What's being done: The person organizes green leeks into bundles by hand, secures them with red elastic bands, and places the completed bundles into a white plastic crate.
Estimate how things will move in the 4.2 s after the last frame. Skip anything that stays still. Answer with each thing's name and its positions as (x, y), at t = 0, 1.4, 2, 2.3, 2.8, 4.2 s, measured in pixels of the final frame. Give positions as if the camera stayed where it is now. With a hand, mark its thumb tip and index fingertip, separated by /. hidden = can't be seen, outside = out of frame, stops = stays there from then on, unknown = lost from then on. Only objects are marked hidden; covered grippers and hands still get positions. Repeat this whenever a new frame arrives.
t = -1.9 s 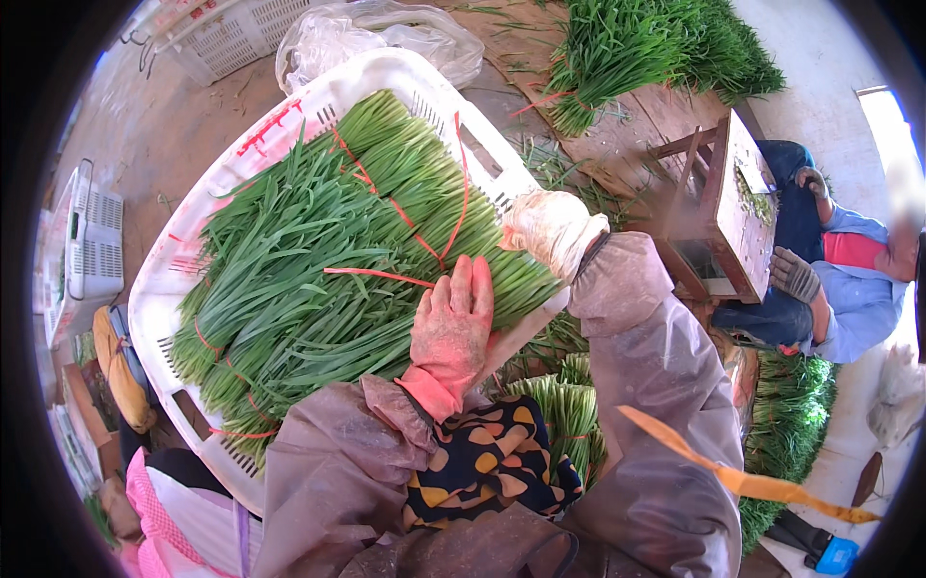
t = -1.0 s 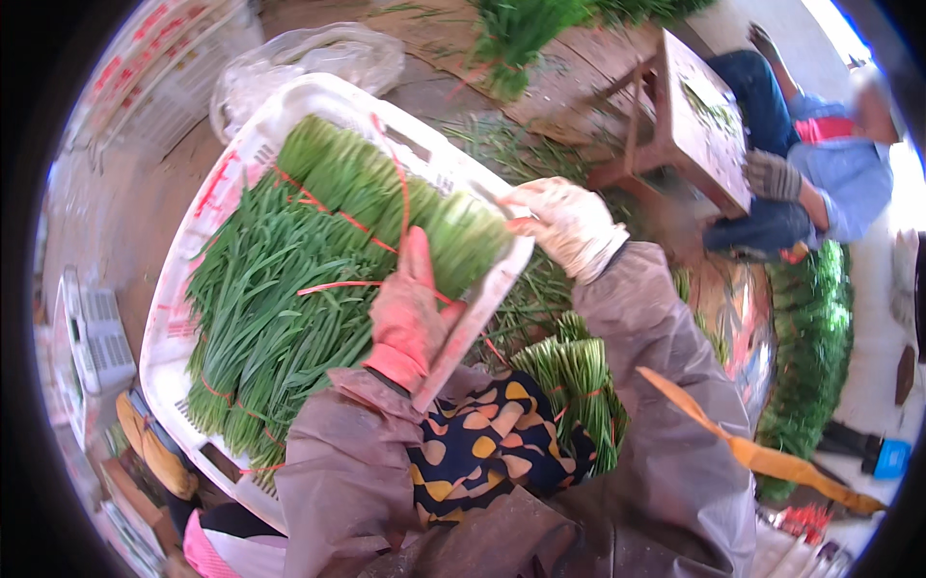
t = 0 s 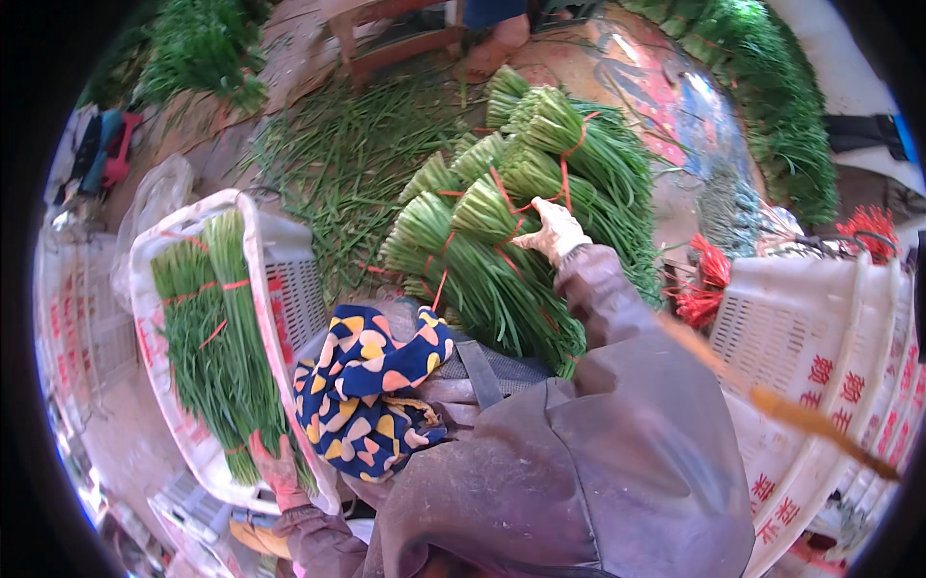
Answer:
leek bundle with red tie: (521, 238) (420, 239) (350, 426) (343, 411) (398, 389) (294, 366)
left hand: (278, 434)/(250, 424) (384, 506)/(267, 449) (356, 452)/(280, 389) (375, 431)/(292, 376) (279, 488)/(235, 383) (264, 410)/(241, 372)
right hand: (519, 247)/(539, 202) (497, 285)/(465, 211) (335, 450)/(284, 419) (330, 430)/(320, 403) (369, 351)/(322, 343) (272, 341)/(268, 323)

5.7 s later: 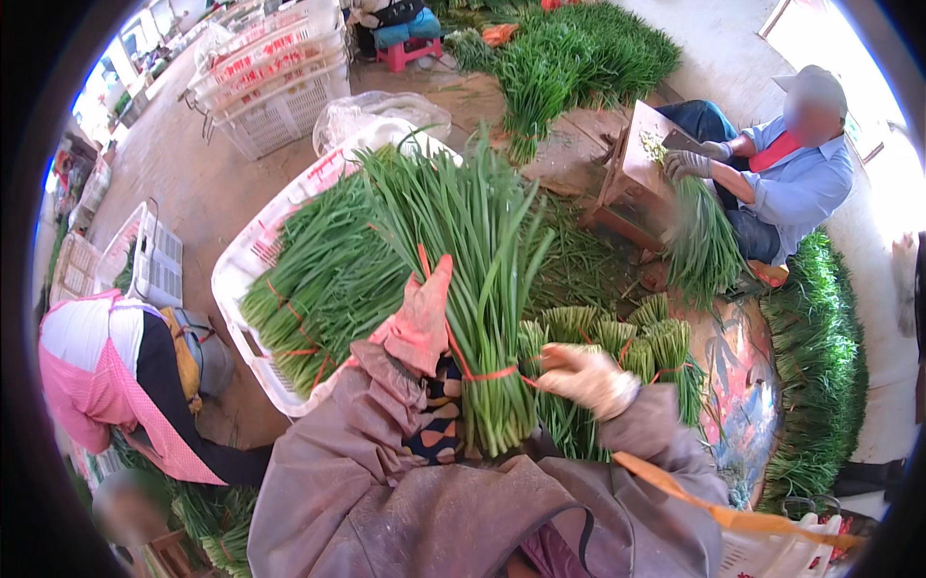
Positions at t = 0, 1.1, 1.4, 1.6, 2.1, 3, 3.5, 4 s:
leek bundle with red tie: (470, 296) (407, 295) (387, 284) (377, 280) (362, 284) (284, 278) (305, 273) (280, 301)
left hand: (446, 255)/(459, 251) (380, 296)/(458, 294) (354, 274)/(410, 260) (340, 278)/(393, 255) (316, 279)/(359, 256) (328, 299)/(317, 262) (333, 293)/(342, 267) (260, 308)/(291, 273)
right hand: (539, 383)/(542, 351) (510, 390)/(500, 388) (488, 345)/(490, 291) (491, 310)/(494, 289) (469, 326)/(464, 318) (427, 332)/(433, 317) (427, 335)/(442, 327) (627, 240)/(633, 228)

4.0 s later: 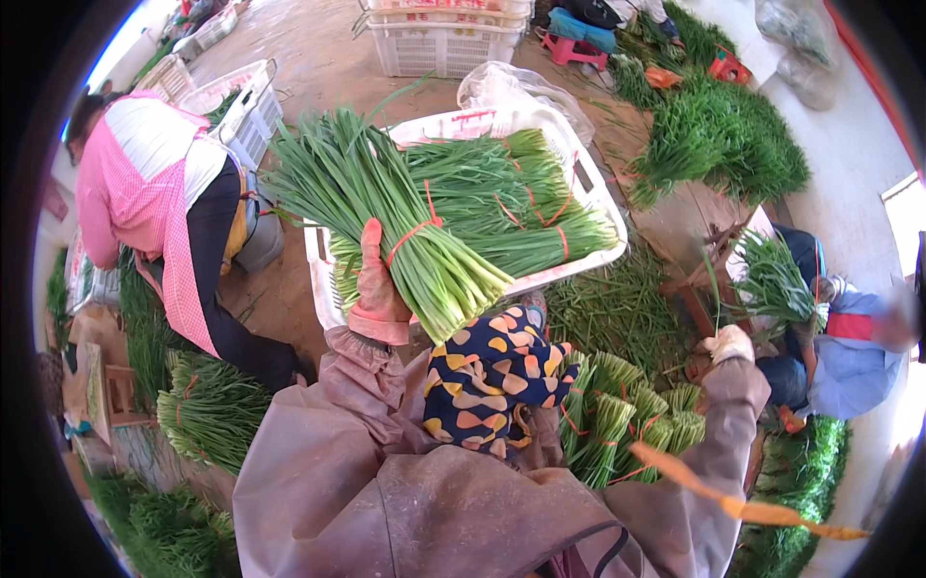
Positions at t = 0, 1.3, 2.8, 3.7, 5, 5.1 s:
leek bundle with red tie: (394, 224) (502, 372) (464, 394) (513, 401) (524, 365) (535, 349)
navy patterned cloth with orange backing: (492, 376) (492, 376) (537, 305) (561, 331) (516, 379) (511, 374)
left hand: (371, 220)/(418, 204) (470, 367)/(501, 365) (473, 423)/(475, 350) (468, 394)/(479, 379) (408, 325)/(398, 227) (411, 326)/(397, 217)
right hand: (706, 330)/(714, 322) (556, 354)/(557, 342) (497, 348)/(489, 343) (587, 344)/(574, 339) (433, 449)/(417, 411) (442, 445)/(432, 403)

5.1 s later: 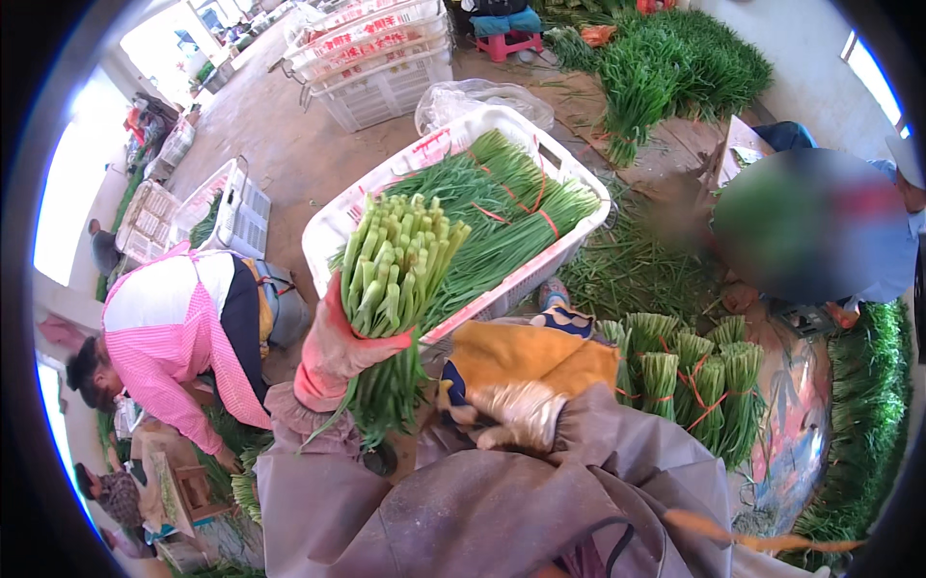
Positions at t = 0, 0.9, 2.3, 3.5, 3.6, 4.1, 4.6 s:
leek bundle with red tie: (391, 311) (530, 187) (515, 201) stops
leek bundle with red tie: (615, 354) (615, 354) (608, 358) (489, 275) (489, 275) (488, 284) (482, 294)
navy patterned cloth with orange backing: (528, 358) (555, 322) (524, 378) stops
left hand: (409, 340)/(373, 255) (538, 213)/(518, 175) (419, 327)/(414, 301) (506, 329)/(522, 303) (505, 329)/(520, 304) (488, 313)/(524, 309) (475, 299)/(521, 298)
right hand: (484, 441)/(467, 406) (554, 388)/(546, 362) (593, 364)/(630, 340) (557, 373)/(564, 352) (556, 371)/(562, 351) (541, 346)/(546, 342) (590, 295)/(584, 254)

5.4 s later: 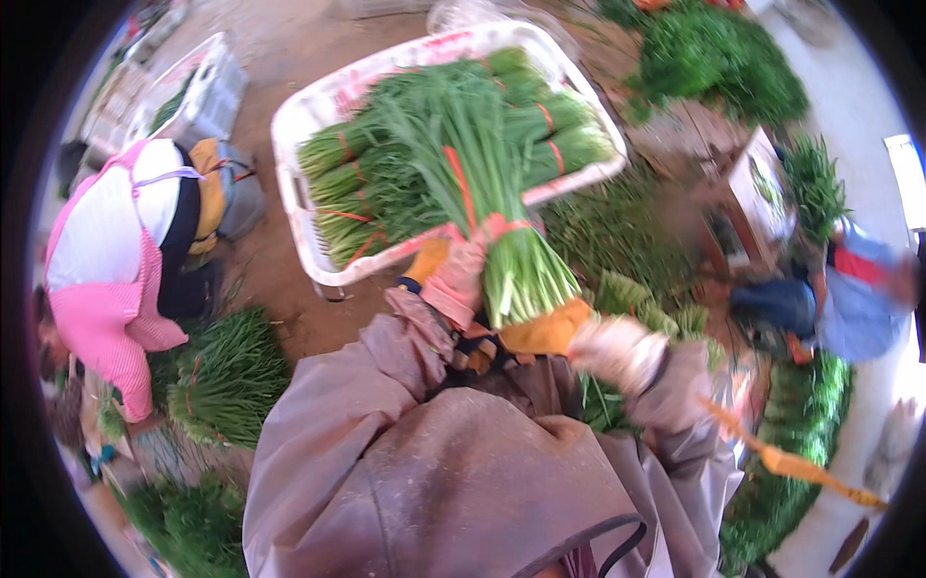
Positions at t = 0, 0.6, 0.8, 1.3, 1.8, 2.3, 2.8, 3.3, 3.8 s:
leek bundle with red tie: (485, 202) (479, 217) (479, 212) (466, 212) (471, 207) (466, 209) (471, 212) (465, 203) (477, 207)
left hand: (490, 218)/(506, 215) (470, 215)/(515, 223) (462, 211)/(505, 218) (453, 208)/(493, 214) (447, 208)/(496, 212) (455, 217)/(503, 220) (450, 212)/(506, 219) (451, 221)/(504, 223) (456, 218)/(502, 225)
right hand: (576, 344)/(575, 336) (529, 312)/(523, 278) (516, 310)/(509, 283) (617, 330)/(625, 323) (528, 282)/(528, 258) (525, 281)/(523, 268) (819, 238)/(824, 230) (494, 264)/(521, 266) (523, 299)/(540, 292)

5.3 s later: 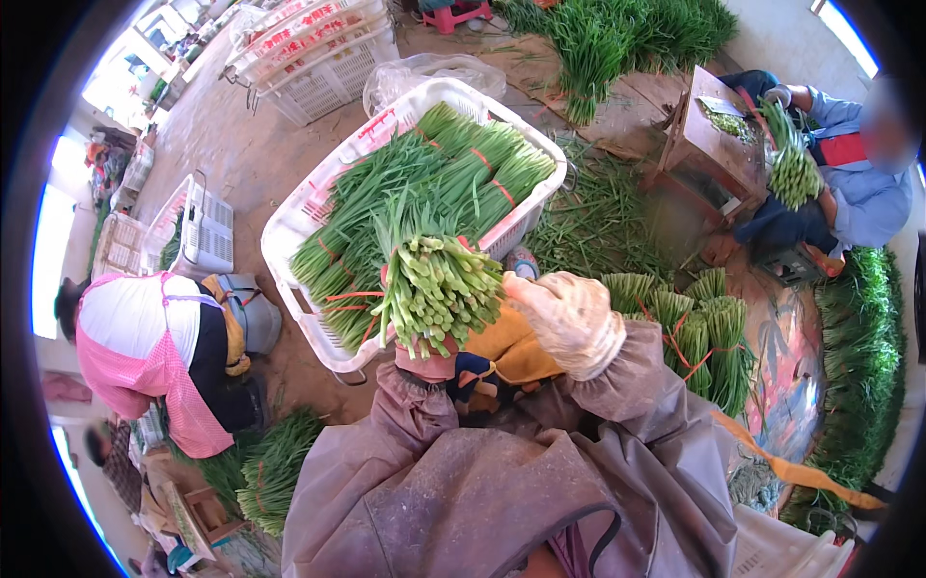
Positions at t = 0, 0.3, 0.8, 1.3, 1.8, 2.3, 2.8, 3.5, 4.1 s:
leek bundle with red tie: (431, 275) (428, 271) (432, 269) (435, 263) (442, 253) (436, 242) (451, 232) (448, 242) (460, 252)
left hand: (394, 270)/(424, 237) (401, 272)/(426, 237) (402, 272)/(432, 235) (418, 266)/(444, 229) (394, 250)/(455, 211) (405, 240)/(452, 208) (421, 245)/(467, 214) (421, 252)/(462, 223) (423, 254)/(461, 228)
right hand: (521, 297)/(511, 274) (518, 296)/(520, 266) (514, 288)/(520, 283) (513, 272)/(512, 252) (565, 225)/(570, 225) (499, 264)/(495, 239) (497, 273)/(503, 269) (496, 288)/(502, 271) (549, 296)/(552, 296)

